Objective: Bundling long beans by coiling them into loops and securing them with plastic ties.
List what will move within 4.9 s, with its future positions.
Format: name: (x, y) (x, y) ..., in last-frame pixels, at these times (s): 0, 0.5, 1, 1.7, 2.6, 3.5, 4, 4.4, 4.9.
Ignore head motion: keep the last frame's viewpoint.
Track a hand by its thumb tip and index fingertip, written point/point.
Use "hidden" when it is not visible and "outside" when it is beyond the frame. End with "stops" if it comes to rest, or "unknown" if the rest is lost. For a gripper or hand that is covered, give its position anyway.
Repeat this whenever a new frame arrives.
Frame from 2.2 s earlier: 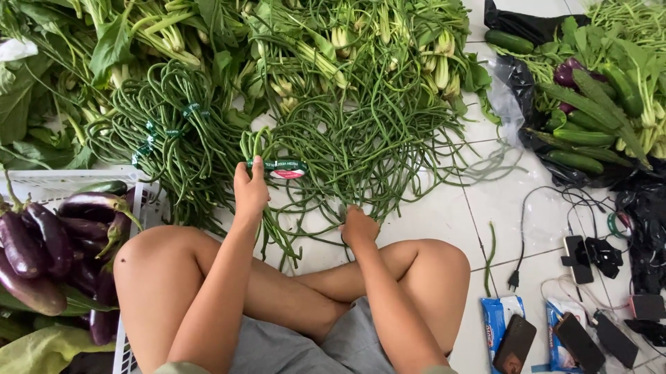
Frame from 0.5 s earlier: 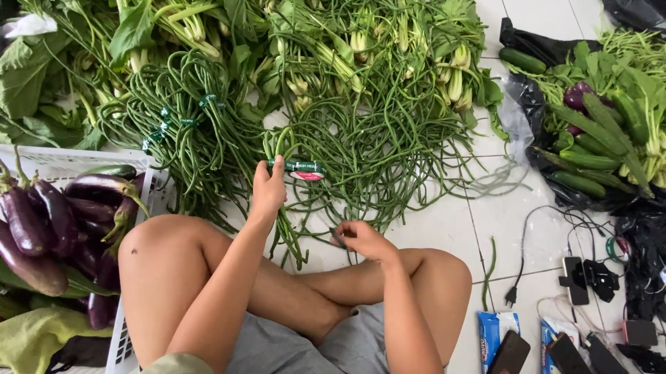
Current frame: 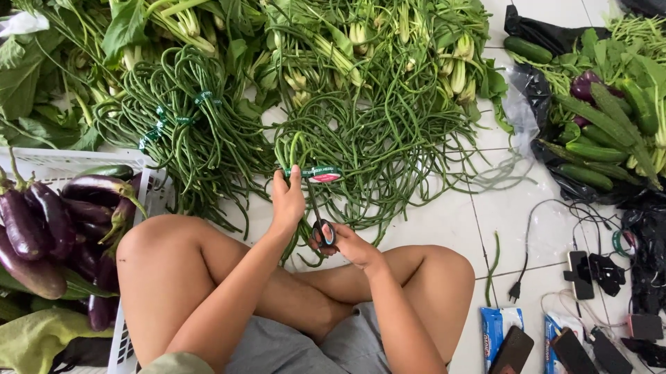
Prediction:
roll of green printed tape: (324, 175) (325, 175) (327, 176) (328, 189) (330, 180) (330, 183) (331, 181) (336, 219) (336, 219)
scissors: (319, 220) (319, 219) (320, 216) (320, 214) (318, 213) (318, 211) (317, 211) (328, 209) (356, 202)
left hand: (294, 167)/(293, 173) (296, 167)/(292, 172) (299, 170)/(299, 174) (303, 174)/(301, 181) (305, 176)/(302, 183) (307, 177)/(303, 187) (302, 177)/(302, 187) (297, 161)/(291, 170) (299, 161)/(294, 154)
right hand: (323, 222)/(319, 241) (325, 220)/(316, 243) (325, 214)/(318, 240) (325, 214)/(314, 238) (324, 209)/(314, 234) (323, 208)/(311, 233) (324, 209)/(313, 232) (322, 211)/(321, 226) (356, 208)/(367, 213)

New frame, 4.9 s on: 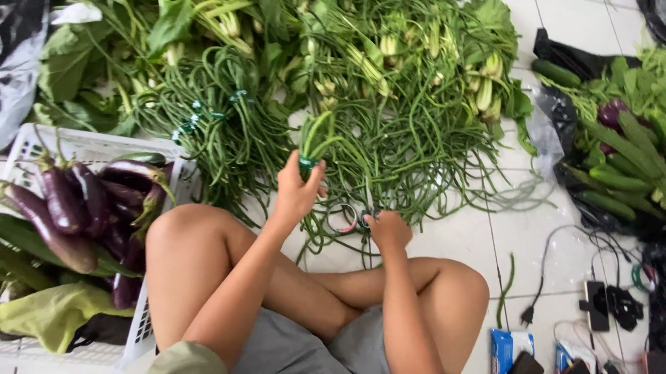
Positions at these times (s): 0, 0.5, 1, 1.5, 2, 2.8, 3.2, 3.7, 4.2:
tied bundle of long beans: (308, 167) (312, 171) (248, 87) (228, 98) (243, 104) stops
bunch of long beans: hidden hidden hidden hidden hidden hidden hidden (377, 87) (397, 161)
left hand: (321, 164)/(316, 157) (323, 174)/(316, 155) (231, 138)/(195, 121) (257, 132)/(251, 124) (292, 138)/(283, 131) (337, 168)/(324, 161) (328, 164)/(325, 152) (370, 95)/(364, 94) (413, 156)/(399, 155)
right hand: (370, 216)/(380, 222) (317, 207)/(318, 183) (265, 126)/(266, 107) (241, 143)/(246, 107) (279, 176)/(281, 153) (371, 213)/(366, 206) (372, 218)/(365, 211) (386, 209)/(378, 205) (390, 199)/(377, 185)

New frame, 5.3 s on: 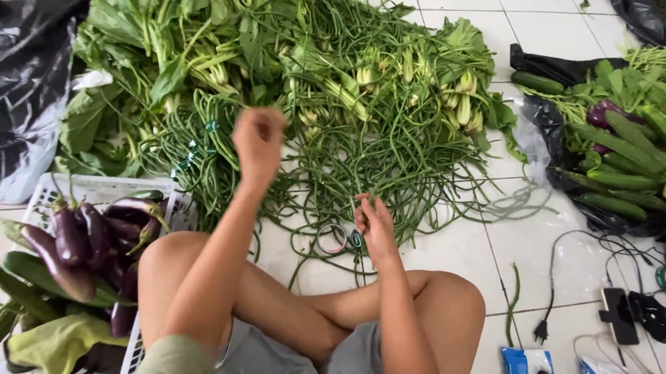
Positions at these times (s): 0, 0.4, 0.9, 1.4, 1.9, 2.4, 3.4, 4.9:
bunch of long beans: (366, 199) (346, 187) (420, 187) (414, 194) (358, 199) (357, 199) (424, 199) (434, 193)
left hand: (277, 117)/(278, 119) (342, 215)/(342, 207) (317, 188)/(310, 181) (298, 144)/(303, 144) (360, 183)/(356, 173) (348, 180)/(344, 173) (310, 214)/(314, 203) (337, 185)/(336, 185)
right hand: (365, 199)/(356, 198) (346, 195)/(337, 202) (419, 196)/(401, 204) (408, 198)/(397, 189) (360, 211)/(345, 202) (356, 205)/(344, 213) (418, 198)/(408, 203) (448, 206)/(435, 215)

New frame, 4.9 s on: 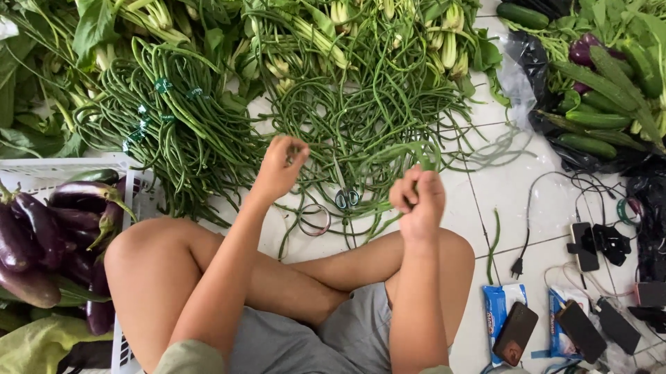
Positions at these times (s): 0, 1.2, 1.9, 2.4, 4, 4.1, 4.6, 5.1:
bunch of long beans: (416, 159) (394, 162) (371, 190) (360, 176) (336, 151) (339, 147) (339, 159) (333, 167)
left hand: (306, 150)/(304, 149) (243, 126)/(247, 103) (366, 254)/(366, 239) (351, 222)/(348, 200) (312, 166)/(306, 163) (332, 175)/(321, 167) (350, 218)/(328, 186) (322, 202)/(314, 189)
right hand: (431, 174)/(417, 183) (393, 167)/(386, 175) (376, 170)/(366, 180) (358, 191)/(358, 198) (375, 181)/(353, 183) (367, 182)/(345, 181) (379, 185)/(338, 161) (355, 184)/(328, 166)

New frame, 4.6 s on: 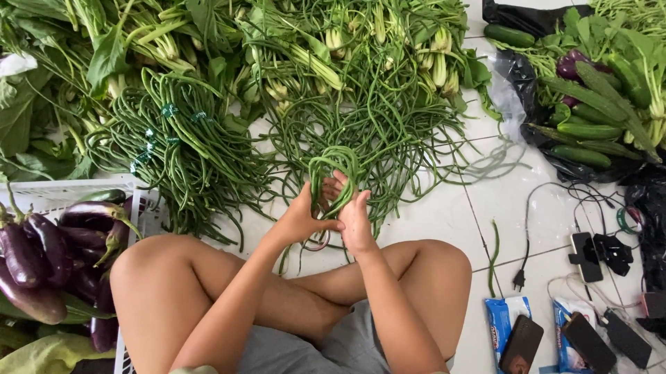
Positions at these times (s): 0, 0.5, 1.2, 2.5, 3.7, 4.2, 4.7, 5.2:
roll of green printed tape: (314, 237) (314, 237) (309, 227) (312, 204) (317, 204) (306, 201) (317, 193) (311, 191)
bunch of long beans: (334, 168) (329, 176) (241, 146) (284, 185) (279, 182) (268, 175) (282, 180) (281, 182)
left hand: (347, 225)/(324, 195) (320, 211)/(312, 198) (261, 158)/(260, 168) (300, 191)/(310, 199) (298, 180)/(313, 195) (285, 175)/(306, 187) (300, 181)/(314, 198) (301, 181)/(309, 196)
right hand: (372, 191)/(333, 170) (350, 191)/(324, 175) (303, 252)/(310, 238) (338, 196)/(320, 212) (341, 190)/(323, 199) (334, 195)/(317, 203) (348, 189)/(329, 189) (339, 193)/(322, 194)

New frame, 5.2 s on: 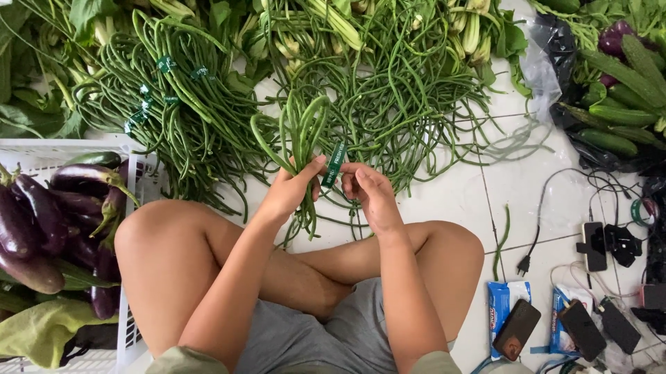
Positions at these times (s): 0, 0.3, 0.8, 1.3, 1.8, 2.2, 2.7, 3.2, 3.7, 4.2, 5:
roll of green printed tape: (334, 166) (334, 168) (334, 165) (326, 177) (319, 178) (322, 172) (318, 173) (324, 174) stops
bunch of long beans: (299, 152) (302, 156) (309, 164) (296, 158) (291, 157) (292, 159) (284, 155) (287, 155) (293, 160) stops
left hand: (321, 154)/(328, 170) (331, 166)/(321, 176) (334, 185)/(327, 177) (327, 171)/(321, 176) (323, 165)/(316, 176) (328, 171)/(318, 180) (321, 165)/(307, 173) (325, 165)/(301, 172) (333, 175)/(307, 175) stops
right hand: (360, 169)/(340, 167) (357, 171)/(338, 168) (355, 171)/(339, 170) (328, 187)/(327, 187) (327, 186)/(324, 185) (329, 184)/(327, 189) (321, 191)/(325, 191) (324, 187)/(326, 186) (330, 186)/(330, 189) stops

